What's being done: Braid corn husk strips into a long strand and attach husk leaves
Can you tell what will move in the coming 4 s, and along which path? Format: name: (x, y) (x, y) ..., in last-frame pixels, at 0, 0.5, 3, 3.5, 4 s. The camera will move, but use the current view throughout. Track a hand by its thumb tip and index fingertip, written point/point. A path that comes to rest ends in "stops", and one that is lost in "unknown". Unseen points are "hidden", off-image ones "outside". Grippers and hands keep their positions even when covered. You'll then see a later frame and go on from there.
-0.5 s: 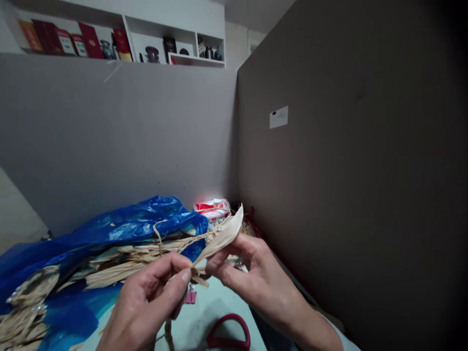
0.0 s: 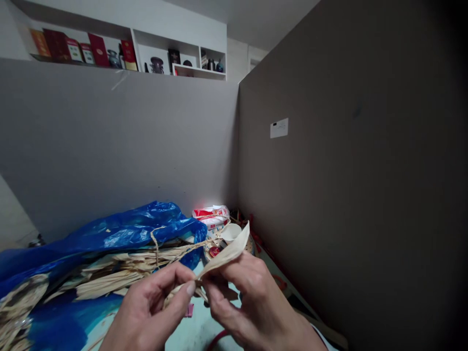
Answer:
right hand: (208, 284)/(200, 290) (211, 291)/(212, 303) unknown

